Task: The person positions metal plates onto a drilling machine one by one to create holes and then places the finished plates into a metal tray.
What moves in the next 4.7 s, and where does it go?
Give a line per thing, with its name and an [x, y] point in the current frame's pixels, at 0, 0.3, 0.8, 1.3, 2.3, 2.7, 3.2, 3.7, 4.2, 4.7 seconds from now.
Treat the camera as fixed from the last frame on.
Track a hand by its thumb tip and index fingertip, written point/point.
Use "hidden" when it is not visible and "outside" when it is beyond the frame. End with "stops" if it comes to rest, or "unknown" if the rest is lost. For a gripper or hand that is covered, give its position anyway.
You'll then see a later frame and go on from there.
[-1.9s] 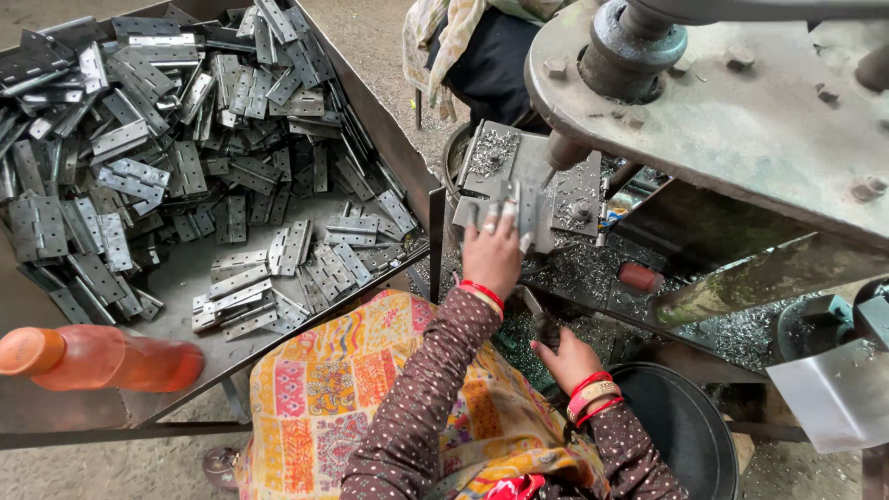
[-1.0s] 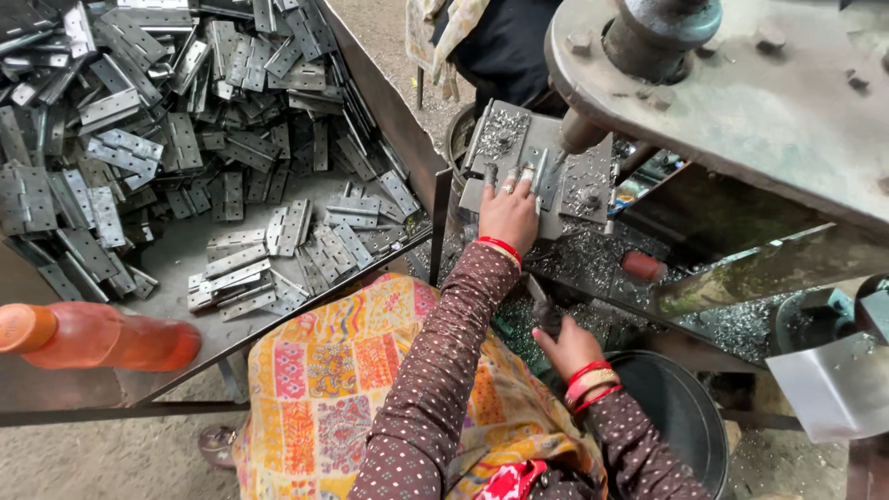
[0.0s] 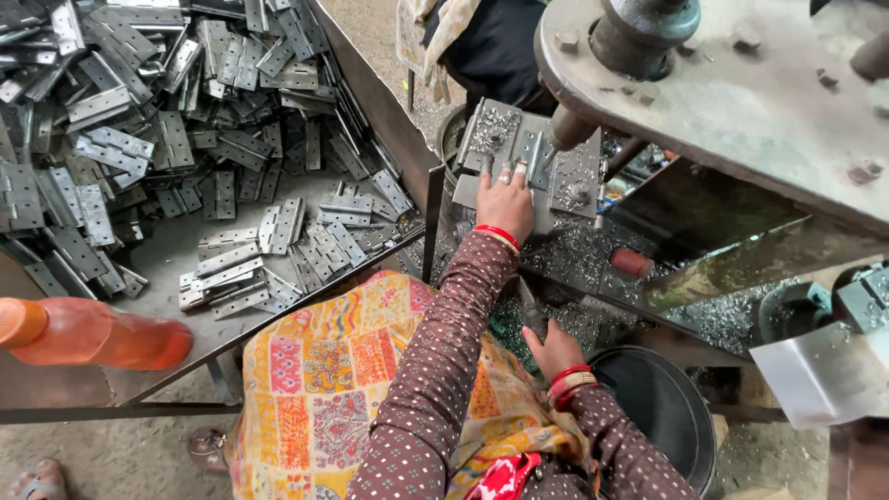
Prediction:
steel hinge plate: [535, 160] [538, 162] [531, 160] [531, 160] [539, 149] [539, 149] [539, 149] [539, 149] [539, 146] [541, 141]
steel hinge plate: [288, 226] [288, 226] [288, 226] [288, 226] [270, 224] [286, 215] [479, 191] [525, 219] [530, 197] [530, 191]
drill press lever with dark grip: [535, 319] [538, 319] [543, 307] [532, 327] [560, 310] [558, 310] [550, 323] [543, 316] [545, 319] [536, 332]
left hand: [526, 201]/[523, 197] [526, 202]/[522, 197] [522, 201]/[518, 202] [516, 200]/[514, 204] [319, 227]/[295, 216] [298, 224]/[295, 221] [472, 221]/[473, 192] [529, 240]/[512, 223] [526, 218]/[519, 209] [523, 217]/[519, 211]
right hand: [526, 330]/[547, 330] [529, 332]/[551, 332] [531, 320]/[553, 318] [521, 332]/[541, 329] [544, 319]/[565, 318] [544, 321]/[564, 322] [536, 330]/[555, 327] [532, 327]/[556, 327] [533, 331]/[556, 329] [524, 340]/[546, 338]

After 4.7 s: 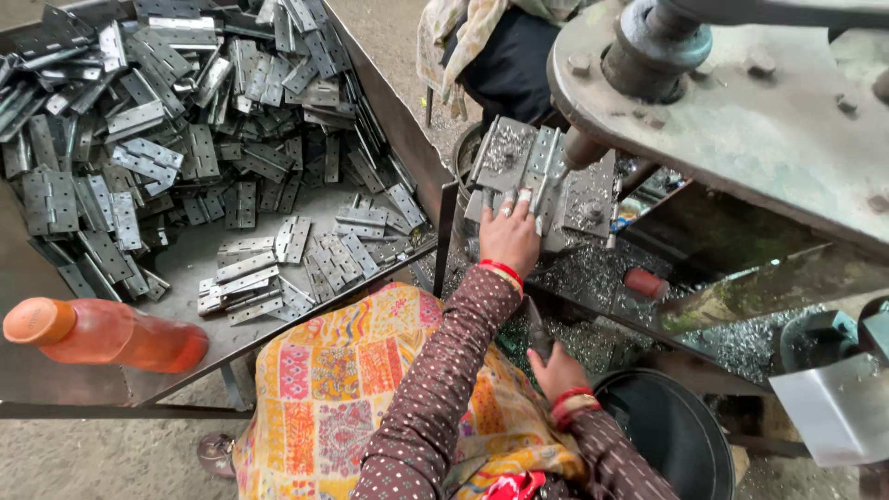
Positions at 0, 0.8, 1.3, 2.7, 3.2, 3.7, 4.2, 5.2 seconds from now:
steel hinge plate: [538, 199] [542, 179] [546, 178] [543, 222] [554, 203] [538, 212] [540, 202] [535, 193]
left hand: [531, 225]/[527, 220] [536, 213]/[532, 208] [533, 216]/[532, 216] [535, 266]/[535, 241] [556, 233]/[551, 225] [531, 244]/[527, 222] [532, 225]/[530, 218] [530, 221]/[526, 218]

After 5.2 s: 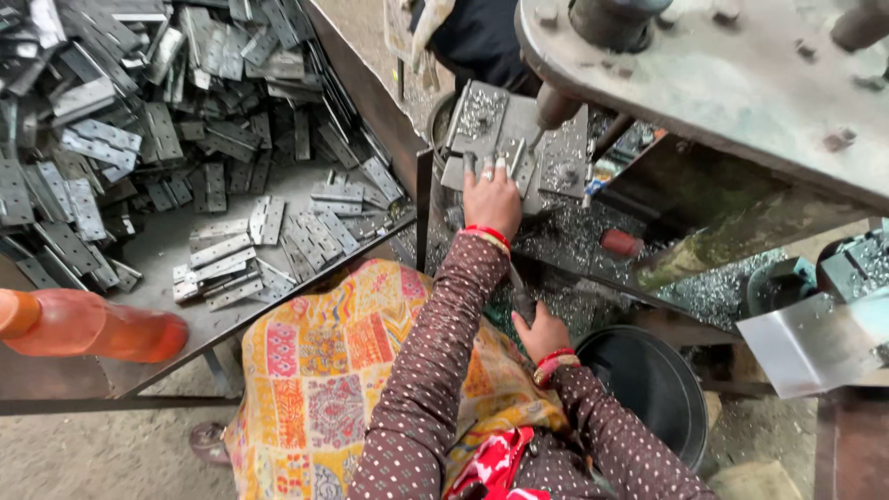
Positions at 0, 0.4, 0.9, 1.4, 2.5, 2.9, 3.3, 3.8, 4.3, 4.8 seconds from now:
steel hinge plate: [515, 165] [518, 172] [521, 170] [521, 161] [527, 133] stops
steel hinge plate: [317, 236] [317, 236] [317, 236] [317, 236] [317, 236] [317, 236] [327, 227] [315, 239] [481, 188] [515, 190]
drill press lever with dark grip: [524, 304] [534, 298] [526, 312] [519, 318] [522, 316] [547, 300] [547, 290] [536, 299] stops
left hand: [512, 193]/[508, 191] [513, 196]/[507, 188] [512, 194]/[508, 186] [514, 193]/[510, 190] [520, 174]/[518, 177] [420, 199]/[411, 186] [317, 213]/[315, 201] [325, 240]/[332, 233] [488, 231]/[491, 200] [516, 223]/[511, 203]
right hand: [515, 317]/[535, 316] [522, 310]/[547, 306] [514, 319]/[535, 316] [510, 325]/[529, 324] [514, 325]/[535, 323] [533, 316]/[553, 318] [533, 301]/[550, 307] [524, 309]/[540, 308] stops

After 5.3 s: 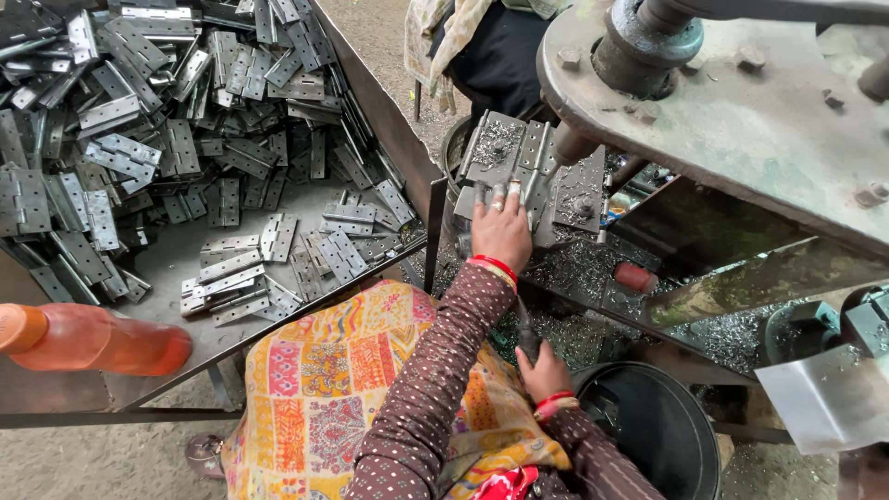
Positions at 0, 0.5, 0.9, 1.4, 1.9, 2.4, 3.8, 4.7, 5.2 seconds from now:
steel hinge plate: [528, 194] [533, 187] [534, 186] [540, 168] [536, 171] [541, 157] [535, 214] [536, 190] [532, 181]
drill press lever with dark grip: [529, 340] [541, 335] [537, 342] [535, 340] [543, 339] [528, 343] [549, 330] [542, 330] [540, 326]
left hand: [524, 217]/[519, 210] [526, 208]/[526, 203] [525, 211]/[523, 203] [525, 208]/[525, 208] [525, 209]/[523, 211] [532, 196]/[531, 198] [535, 235]/[525, 213] [527, 215]/[526, 209] [529, 204]/[524, 203]
right hand: [519, 349]/[538, 349] [527, 347]/[551, 347] [526, 348]/[546, 349] [524, 349]/[541, 349] [529, 349]/[555, 349] [519, 347]/[538, 347] [531, 338]/[550, 335] [527, 345]/[549, 347] [528, 334]/[548, 334]

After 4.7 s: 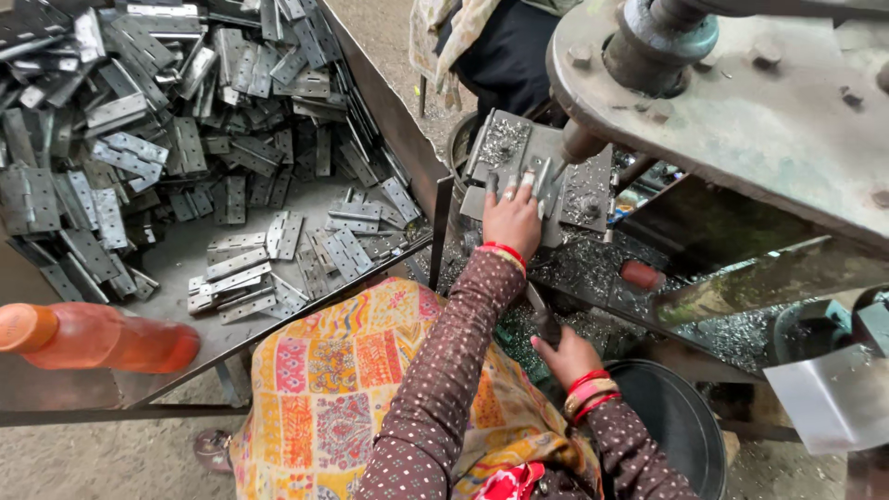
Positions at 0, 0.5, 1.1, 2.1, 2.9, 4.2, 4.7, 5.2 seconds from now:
steel hinge plate: [540, 187] [536, 179] [541, 176] [550, 156] [544, 148] stops
steel hinge plate: [283, 235] [283, 235] [283, 235] [283, 235] [270, 227] [485, 201] [537, 214] [540, 194]
drill press lever with dark grip: [547, 328] [545, 324] [543, 329] [543, 336] [581, 304] [558, 323] [557, 321] [551, 332]
left hand: [531, 213]/[530, 207] [533, 202]/[528, 201] [533, 210]/[529, 207] [539, 199]/[538, 198] [292, 228]/[290, 226] [504, 212]/[493, 199] [547, 252]/[531, 224] [541, 216]/[534, 202]
right hand: [533, 343]/[555, 345] [533, 331]/[554, 331] [534, 339]/[552, 339] [532, 343]/[552, 344] [565, 324]/[583, 311] [543, 333]/[565, 330] [540, 331]/[563, 330] [539, 341]/[558, 341]

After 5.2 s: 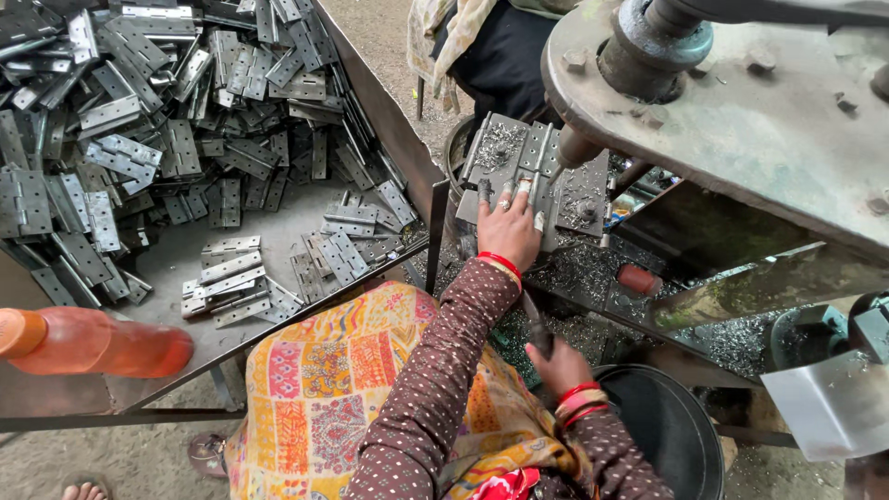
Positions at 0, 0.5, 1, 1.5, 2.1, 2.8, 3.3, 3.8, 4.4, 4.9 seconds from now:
steel hinge plate: [532, 199] [530, 196] [534, 195] [537, 187] [541, 171] [536, 153] [540, 157] [535, 231] [521, 202] [524, 209]
left hand: [532, 220]/[526, 206] [528, 221]/[522, 207] [524, 222]/[521, 216] [528, 218]/[524, 212] [528, 205]/[526, 203] [528, 191]/[526, 194] [528, 198]/[526, 201] [531, 265]/[532, 243] [527, 229]/[525, 198] [526, 227]/[516, 197]

